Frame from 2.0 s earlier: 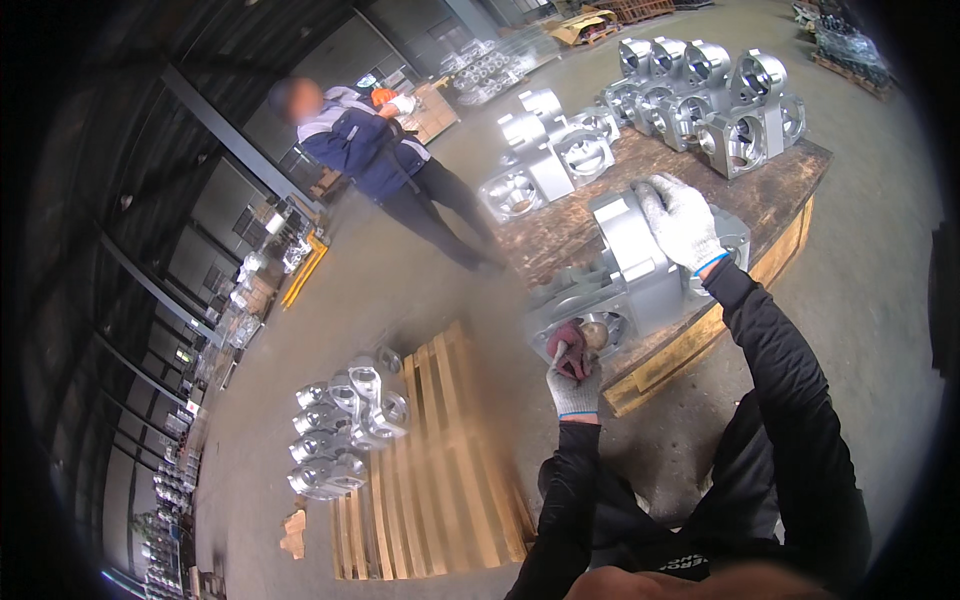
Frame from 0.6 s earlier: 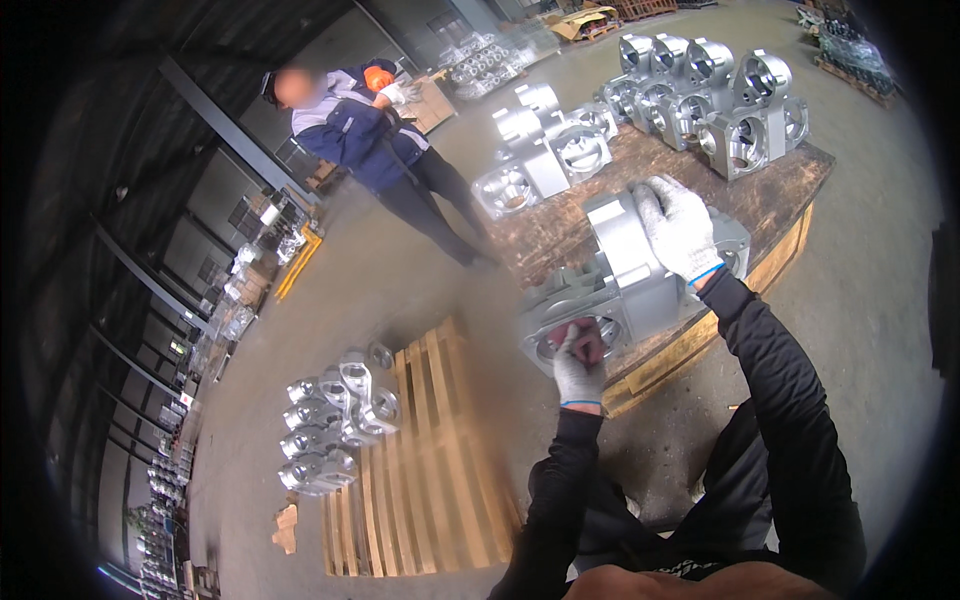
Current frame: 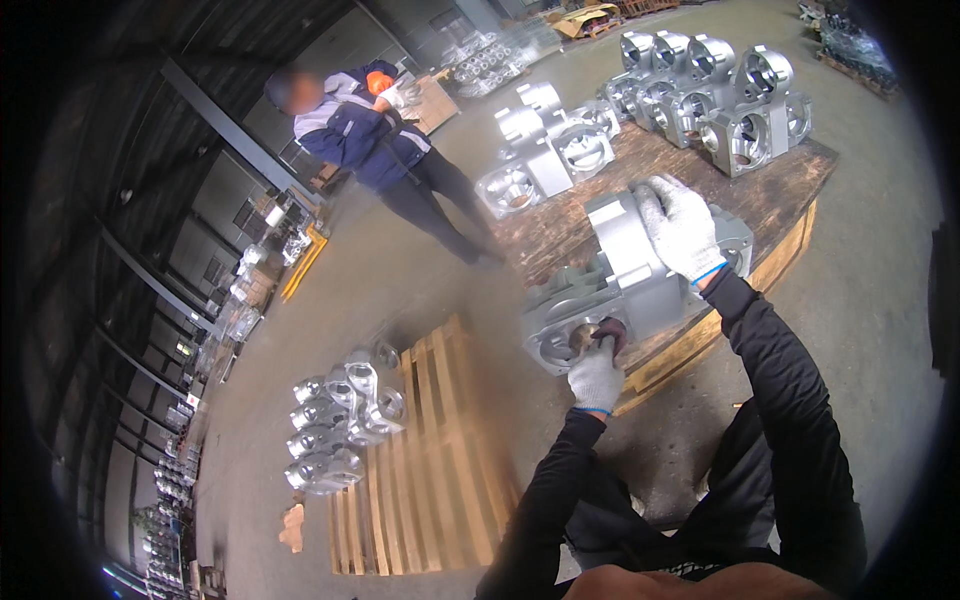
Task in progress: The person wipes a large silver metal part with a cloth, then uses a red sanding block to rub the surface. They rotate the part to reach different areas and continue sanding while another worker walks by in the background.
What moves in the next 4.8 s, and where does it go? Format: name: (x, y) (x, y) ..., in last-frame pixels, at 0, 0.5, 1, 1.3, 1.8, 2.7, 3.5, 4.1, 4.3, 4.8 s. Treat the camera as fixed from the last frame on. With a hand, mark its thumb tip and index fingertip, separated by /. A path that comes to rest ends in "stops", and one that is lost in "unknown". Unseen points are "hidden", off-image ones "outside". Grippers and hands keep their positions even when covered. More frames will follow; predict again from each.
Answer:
dark red abrasive pad: (609, 334) (596, 335) (598, 338) (605, 335) (577, 344) (608, 337) (564, 347) (602, 339) (605, 335) (598, 339)
left hand: (612, 358)/(609, 337) (584, 367)/(578, 348) (597, 360)/(596, 343) (610, 349)/(604, 331) (572, 338)/(572, 334) (614, 338)/(603, 321) (556, 340)/(561, 344) (598, 332)/(597, 325) (615, 336)/(608, 327) (607, 335)/(594, 323)

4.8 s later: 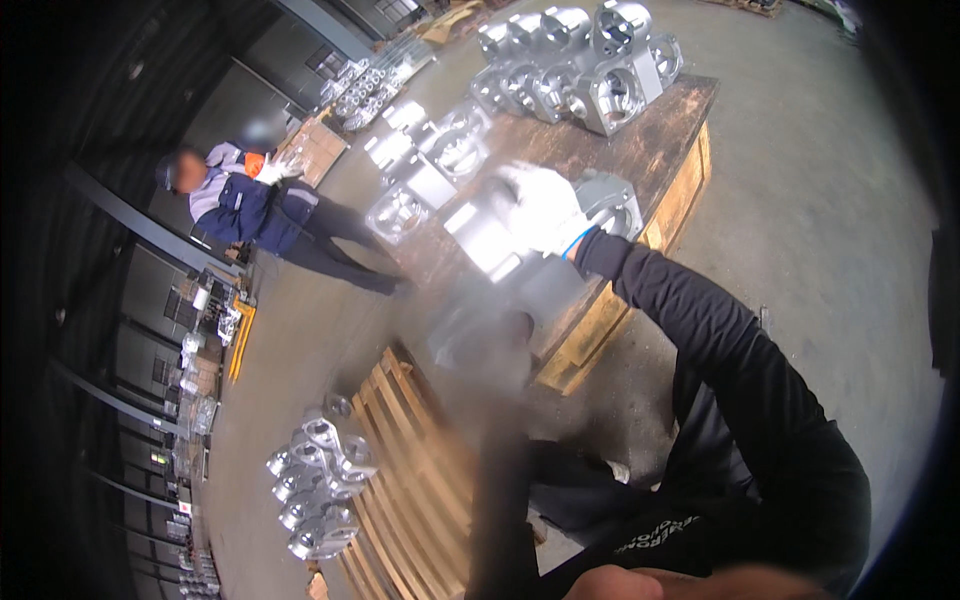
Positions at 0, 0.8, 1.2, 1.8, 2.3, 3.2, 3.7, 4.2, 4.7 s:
dark red abrasive pad: (514, 331) (518, 326) (523, 335) (481, 353) (481, 357) (506, 337) (480, 358) (516, 331) (517, 332)
left hand: (522, 325)/(506, 317) (530, 335)/(519, 320) (525, 330)/(502, 316) (473, 353)/(485, 366) (475, 353)/(480, 370) (501, 328)/(493, 329) (488, 348)/(487, 358) (524, 330)/(517, 325) (524, 333)/(506, 321)

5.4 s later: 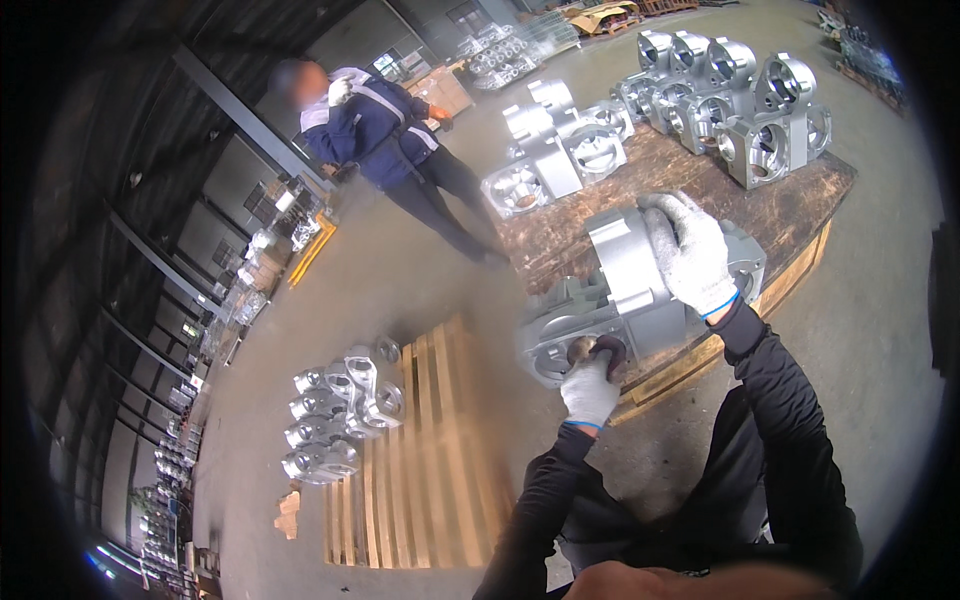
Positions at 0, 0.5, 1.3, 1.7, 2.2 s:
dark red abrasive pad: (607, 354) (609, 354) (585, 357) (604, 354) (568, 367)
left hand: (613, 368)/(603, 352) (619, 354)/(606, 342) (581, 380)/(578, 378) (607, 372)/(599, 356) (575, 376)/(567, 367)
right hand: (652, 216)/(646, 204) (654, 215)/(648, 203) (652, 216)/(647, 204) (648, 218)/(645, 204) (696, 303)/(716, 263)

